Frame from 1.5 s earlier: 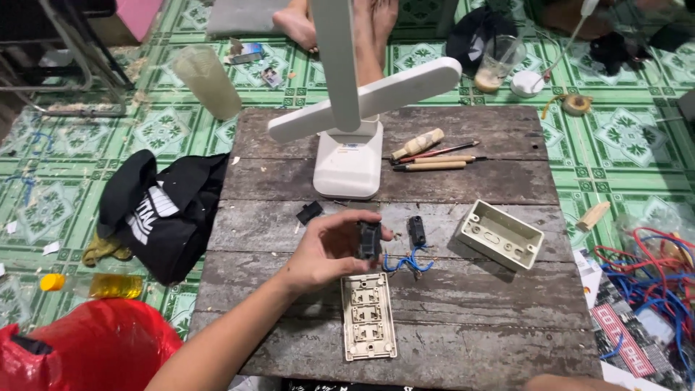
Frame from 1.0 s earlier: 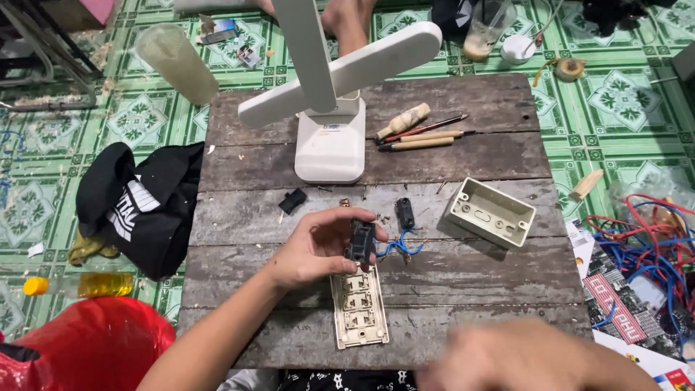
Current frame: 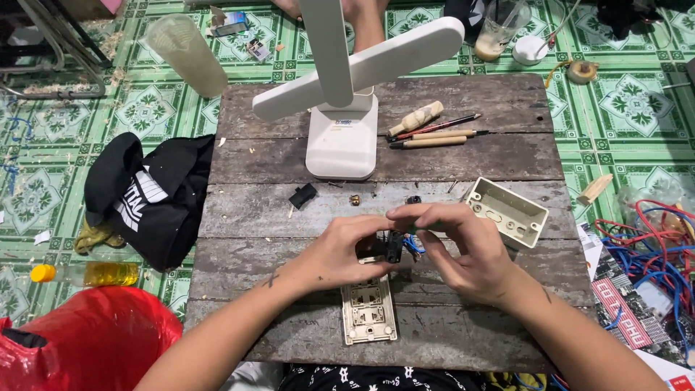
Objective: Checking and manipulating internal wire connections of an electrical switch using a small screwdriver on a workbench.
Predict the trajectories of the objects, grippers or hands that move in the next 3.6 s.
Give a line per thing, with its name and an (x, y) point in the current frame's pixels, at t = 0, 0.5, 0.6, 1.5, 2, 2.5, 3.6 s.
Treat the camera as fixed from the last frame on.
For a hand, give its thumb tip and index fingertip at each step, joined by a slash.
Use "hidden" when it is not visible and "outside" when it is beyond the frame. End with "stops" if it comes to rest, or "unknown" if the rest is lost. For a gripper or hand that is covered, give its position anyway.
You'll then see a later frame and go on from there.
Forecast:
black switch module: (393, 247) (393, 256) (392, 251) (389, 240) (381, 226) (388, 234) (360, 224)
black switch module with blue wires: (414, 203) (414, 203) (414, 203) (414, 203) (411, 212) (412, 207) (419, 222)
small green-handled screwdriver: (432, 226) (426, 226) (424, 226) hidden hidden (426, 212) (471, 225)
left hand: (390, 264)/(400, 229) (395, 273)/(407, 239) (393, 269)/(403, 234) (393, 262)/(395, 222) (385, 244)/(388, 206) (390, 253)/(396, 216) (375, 231)/(375, 204)
right hand: (422, 230)/(421, 221) (403, 242)/(393, 231) (416, 235)/(413, 216) (412, 249)/(402, 238) (414, 224)/(410, 189) (422, 222)/(415, 193) (421, 243)/(425, 198)

